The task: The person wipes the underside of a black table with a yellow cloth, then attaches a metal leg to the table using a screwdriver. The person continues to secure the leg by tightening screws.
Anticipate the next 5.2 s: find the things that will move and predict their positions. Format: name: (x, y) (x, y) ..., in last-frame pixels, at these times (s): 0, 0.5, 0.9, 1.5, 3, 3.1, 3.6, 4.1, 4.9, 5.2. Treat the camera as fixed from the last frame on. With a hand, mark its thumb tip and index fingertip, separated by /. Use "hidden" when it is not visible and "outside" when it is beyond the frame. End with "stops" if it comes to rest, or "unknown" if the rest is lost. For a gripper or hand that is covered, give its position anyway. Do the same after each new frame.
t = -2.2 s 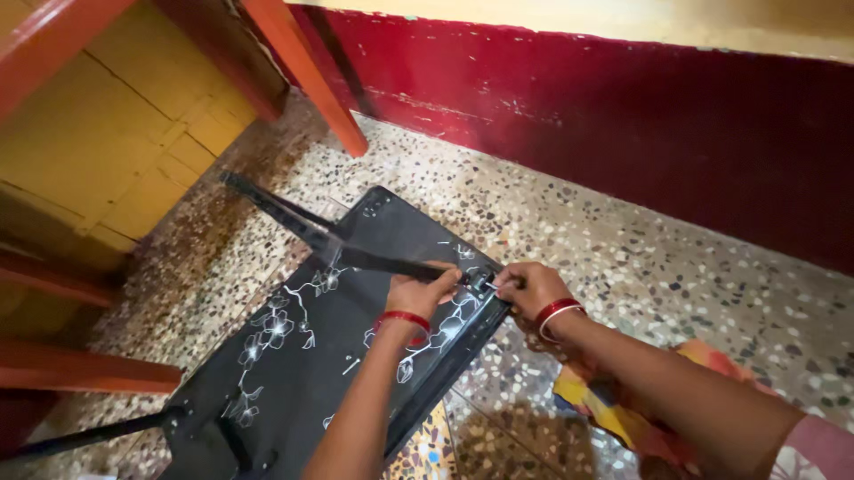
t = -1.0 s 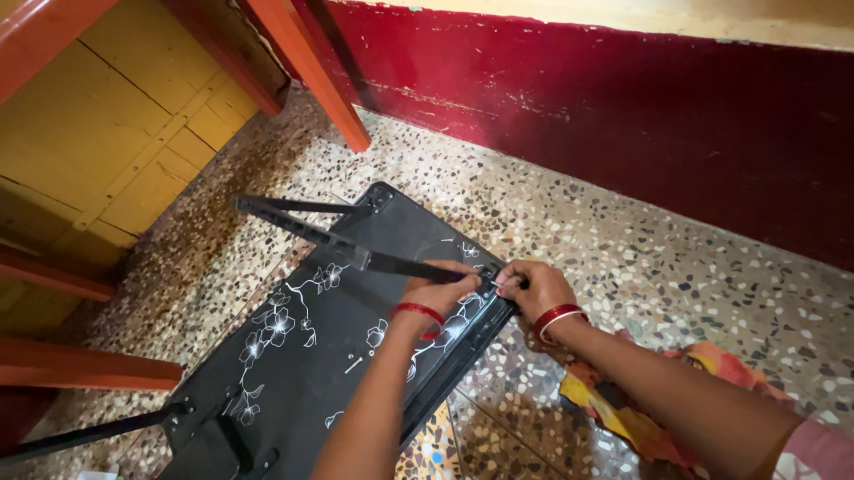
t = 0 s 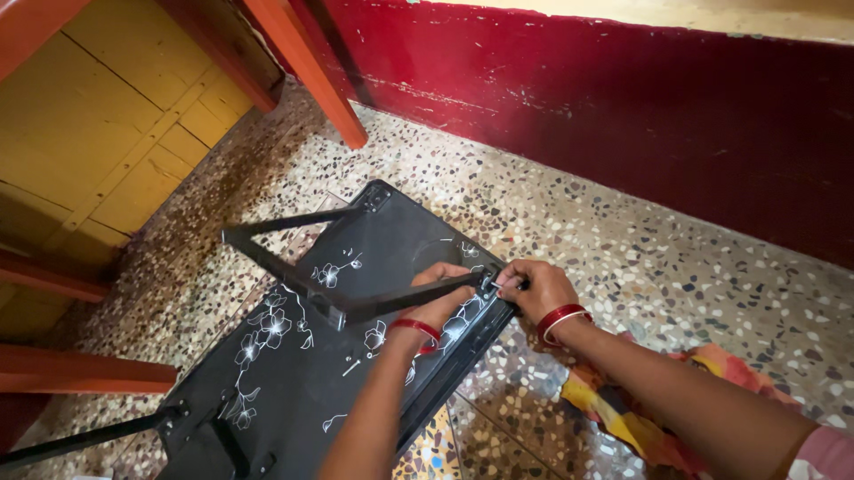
black U-shaped metal table leg: (315, 299) (340, 264) (379, 186) (353, 195) (398, 155) (397, 154) (381, 180) (374, 174) (342, 221) (355, 207)
left hand: (473, 291)/(468, 279) (481, 289)/(474, 282) (480, 282)/(472, 278) (474, 279)/(472, 269) (480, 278)/(474, 264) (482, 279)/(475, 266) (483, 284)/(474, 276) (480, 269)/(467, 256) (473, 289)/(477, 272) (472, 289)/(474, 273)
right hand: (502, 295)/(504, 283) (503, 295)/(504, 282) (504, 296)/(504, 285) (509, 300)/(503, 287) (502, 207)/(494, 218) (490, 198)/(479, 204) (438, 204)/(431, 217) (485, 214)/(478, 225) (488, 293)/(485, 269) (490, 293)/(488, 272)

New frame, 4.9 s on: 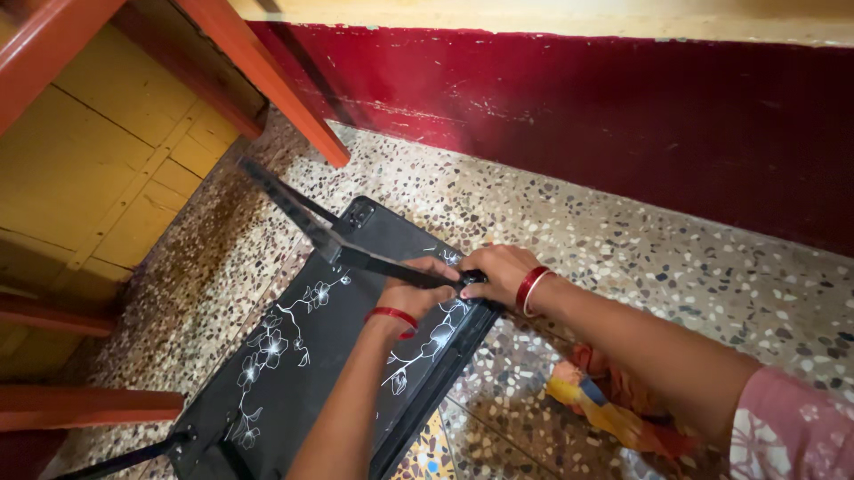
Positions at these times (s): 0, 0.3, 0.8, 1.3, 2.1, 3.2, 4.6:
black U-shaped metal table leg: (320, 240) (332, 225) (364, 180) (370, 193) (349, 215) (375, 191) (365, 193)
left hand: (453, 295)/(455, 278) (453, 295)/(453, 279) (455, 282)/(444, 268) (466, 280)/(450, 266) (459, 261)/(450, 268) (465, 259)/(459, 279) (467, 259)/(454, 266)

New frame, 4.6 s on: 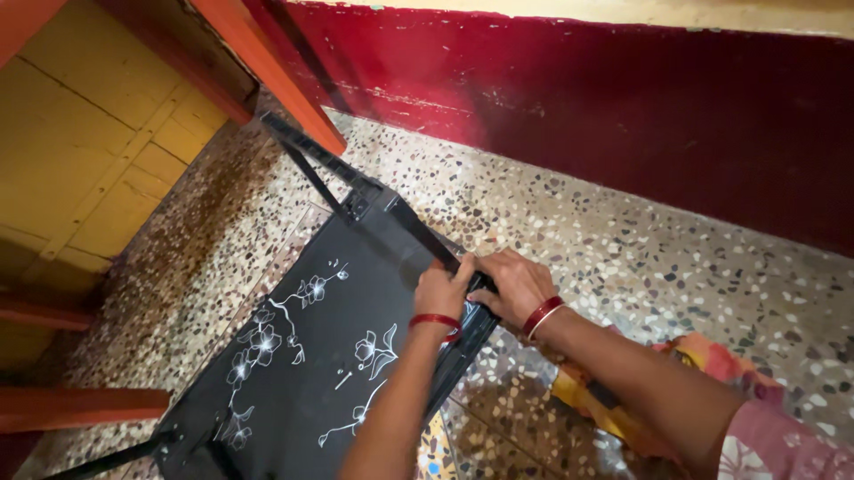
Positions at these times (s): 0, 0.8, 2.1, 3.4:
black U-shaped metal table leg: (368, 189) (355, 195) (313, 187) (313, 187)
left hand: (470, 256)/(456, 263) (463, 259)/(462, 258) (423, 278)/(421, 267) (430, 276)/(422, 267)
right hand: (473, 300)/(474, 265) (469, 294)/(472, 256) (454, 268)/(454, 262) (443, 271)/(452, 269)

